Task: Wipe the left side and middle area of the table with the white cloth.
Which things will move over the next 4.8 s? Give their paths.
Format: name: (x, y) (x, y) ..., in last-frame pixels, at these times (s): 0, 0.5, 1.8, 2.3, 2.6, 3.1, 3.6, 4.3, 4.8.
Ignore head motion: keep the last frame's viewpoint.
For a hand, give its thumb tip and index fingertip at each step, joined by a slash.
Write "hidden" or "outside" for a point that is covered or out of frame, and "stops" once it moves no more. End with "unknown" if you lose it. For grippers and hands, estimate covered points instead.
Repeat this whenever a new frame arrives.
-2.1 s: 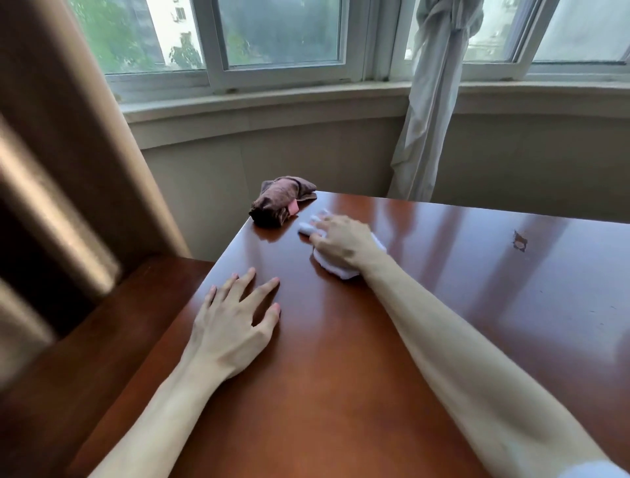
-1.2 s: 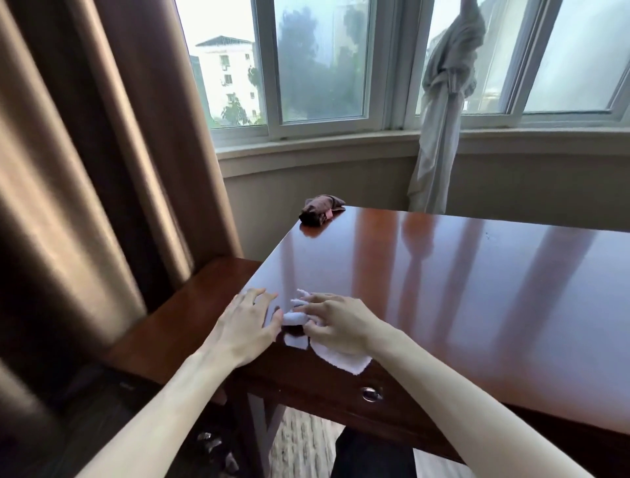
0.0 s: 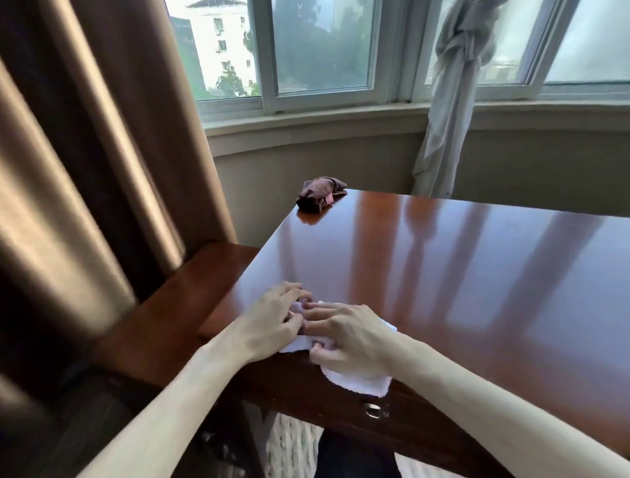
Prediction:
white cloth: (340, 350) (540, 408) (495, 222) (512, 292) (514, 294) (484, 213) (486, 290) (453, 211) (483, 266)
left hand: (297, 312)/(308, 294) (459, 354)/(458, 319) (449, 244)/(441, 225) (450, 246)/(441, 228) (449, 245)/(441, 229) (453, 242)/(444, 225) (443, 242)/(441, 229) (448, 240)/(436, 222) (443, 242)/(434, 225)
right hand: (315, 343)/(290, 334) (521, 387)/(485, 349) (486, 205)/(471, 209) (495, 276)/(486, 262) (497, 273)/(485, 257) (477, 203)/(464, 202) (468, 273)/(455, 254) (445, 198)/(437, 204) (467, 251)/(459, 241)

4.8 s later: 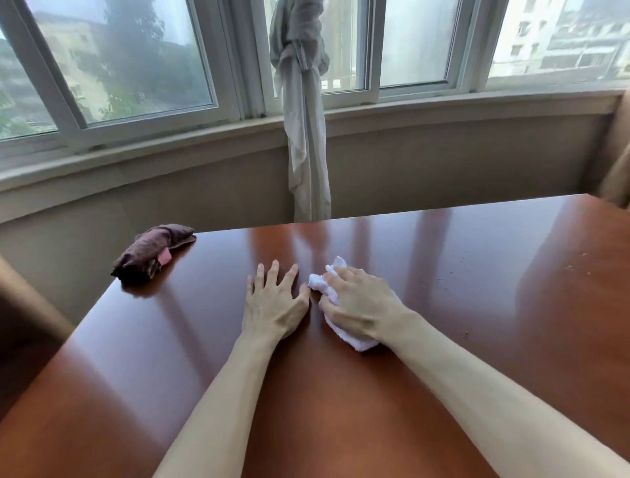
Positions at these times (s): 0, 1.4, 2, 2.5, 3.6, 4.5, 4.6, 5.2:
white cloth: (348, 306) (377, 356) (353, 234) (384, 400) (371, 418) (372, 386) (384, 329) (260, 265)
left hand: (303, 285)/(294, 263) (312, 288)/(298, 265) (312, 284)/(299, 260) (313, 287)/(297, 266) (317, 322)/(314, 288) (280, 449)/(263, 383) (272, 428)/(262, 376) (218, 342)/(205, 309)
right hand: (326, 295)/(320, 279) (351, 347)/(338, 317) (346, 223)/(343, 226) (364, 394)/(340, 368) (355, 417)/(332, 369) (351, 363)/(327, 350) (366, 304)/(364, 300) (244, 252)/(247, 256)

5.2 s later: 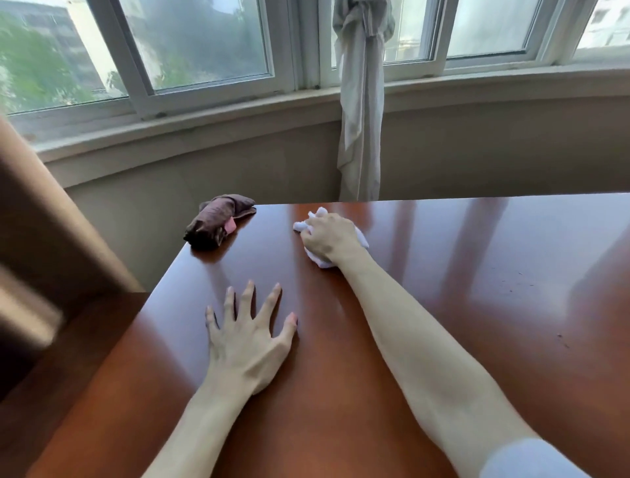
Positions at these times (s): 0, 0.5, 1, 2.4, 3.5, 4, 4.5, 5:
white cloth: (323, 241) (396, 281) (352, 245) (462, 331) (470, 293) (477, 289) (459, 228) (478, 361)
left hand: (291, 314)/(275, 280) (296, 315)/(274, 281) (295, 314)/(275, 281) (404, 293)/(393, 263) (404, 292)/(392, 263) (403, 293)/(392, 263) (404, 287)/(392, 259) (401, 293)/(391, 263)
right hand: (311, 227)/(309, 232) (385, 268)/(364, 252) (342, 234)/(331, 230) (443, 318)/(421, 285) (457, 280)/(434, 265) (462, 275)/(441, 257) (447, 221)/(433, 219) (461, 345)/(432, 308)

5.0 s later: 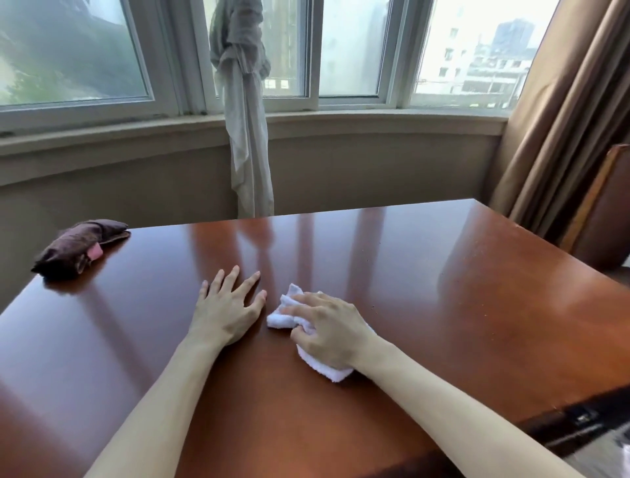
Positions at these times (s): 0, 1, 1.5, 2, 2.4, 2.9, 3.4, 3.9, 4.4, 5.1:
white cloth: (313, 335) (305, 329) (296, 234) (303, 301) (305, 259) (302, 268) (312, 340) (273, 431) (278, 413) (244, 326)
left hand: (262, 293)/(256, 270) (261, 292)/(257, 270) (258, 286)/(257, 264) (259, 289)/(258, 268) (259, 289)/(257, 268) (259, 288)/(257, 268) (235, 383)/(227, 346) (207, 450)/(207, 381) (181, 430)/(180, 388) (163, 336)/(160, 309)
right hand: (297, 324)/(283, 301) (284, 323)/(269, 301) (285, 225)/(275, 228) (287, 290)/(275, 276) (294, 249)/(282, 243) (290, 258)/(277, 252) (286, 328)/(277, 315) (245, 425)/(225, 389) (258, 404)/(236, 381) (226, 313)/(207, 306)

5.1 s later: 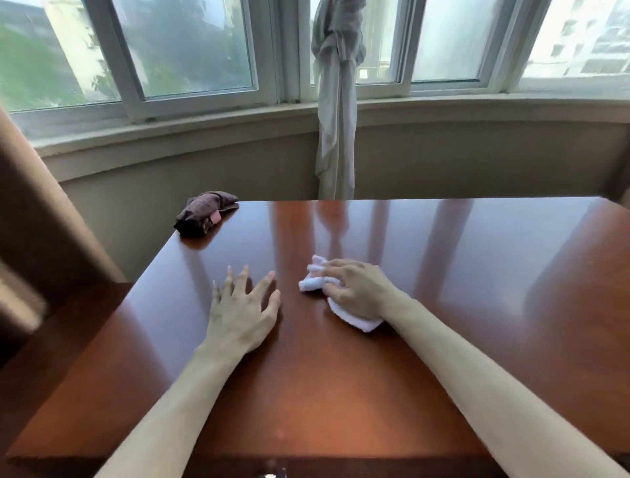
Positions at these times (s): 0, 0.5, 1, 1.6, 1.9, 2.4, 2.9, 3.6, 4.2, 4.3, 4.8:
white cloth: (342, 296) (323, 234) (389, 379) (493, 344) (513, 355) (477, 334) (442, 244) (444, 258) (448, 228) (447, 214) (462, 284)
left hand: (275, 292)/(271, 270) (273, 287)/(267, 263) (326, 307)/(322, 275) (409, 355)/(405, 315) (409, 356)/(407, 315) (411, 347)/(409, 312) (408, 248)/(406, 229) (410, 249)/(406, 232) (409, 249)/(406, 231) (408, 247)/(407, 228) (408, 250)/(406, 234)
right hand: (328, 280)/(310, 273) (311, 223)/(302, 226) (379, 357)/(348, 337) (468, 321)/(457, 294) (491, 337)/(479, 305) (453, 316)/(447, 301) (429, 227)/(425, 226) (434, 245)/(430, 231) (442, 217)/(437, 214) (442, 204)/(436, 207) (444, 271)/(432, 252)

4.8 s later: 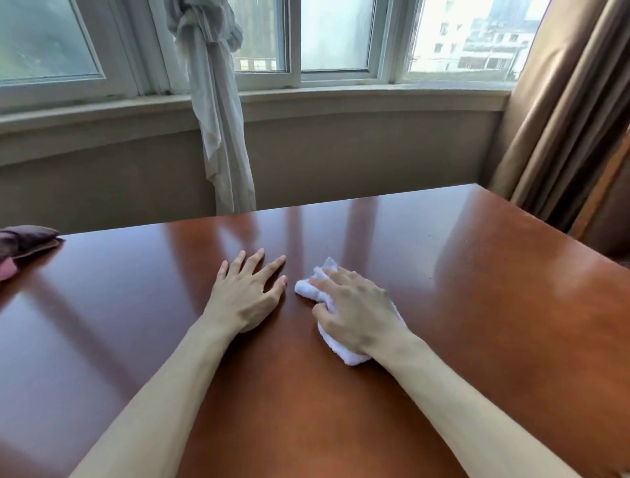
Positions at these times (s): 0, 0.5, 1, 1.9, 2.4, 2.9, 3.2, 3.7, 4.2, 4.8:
white cloth: (343, 313) (343, 226) (342, 280) (328, 228) (332, 302) (334, 215) (337, 286) (350, 255) (356, 238) (364, 271)
left hand: (283, 277)/(283, 255) (281, 275)/(282, 249) (283, 275)/(283, 253) (281, 274)/(281, 251) (281, 276)/(281, 254) (282, 275)/(281, 247) (284, 277)/(282, 253) (283, 277)/(281, 253) (285, 276)/(282, 253) (312, 273)/(308, 250)
right hand: (321, 302)/(309, 277) (331, 214)/(326, 220) (324, 257)/(309, 257) (323, 213)/(319, 204) (316, 289)/(310, 267) (325, 200)/(327, 212) (324, 273)/(319, 259) (338, 244)/(331, 244) (347, 227)/(341, 229) (354, 255)/(351, 247)

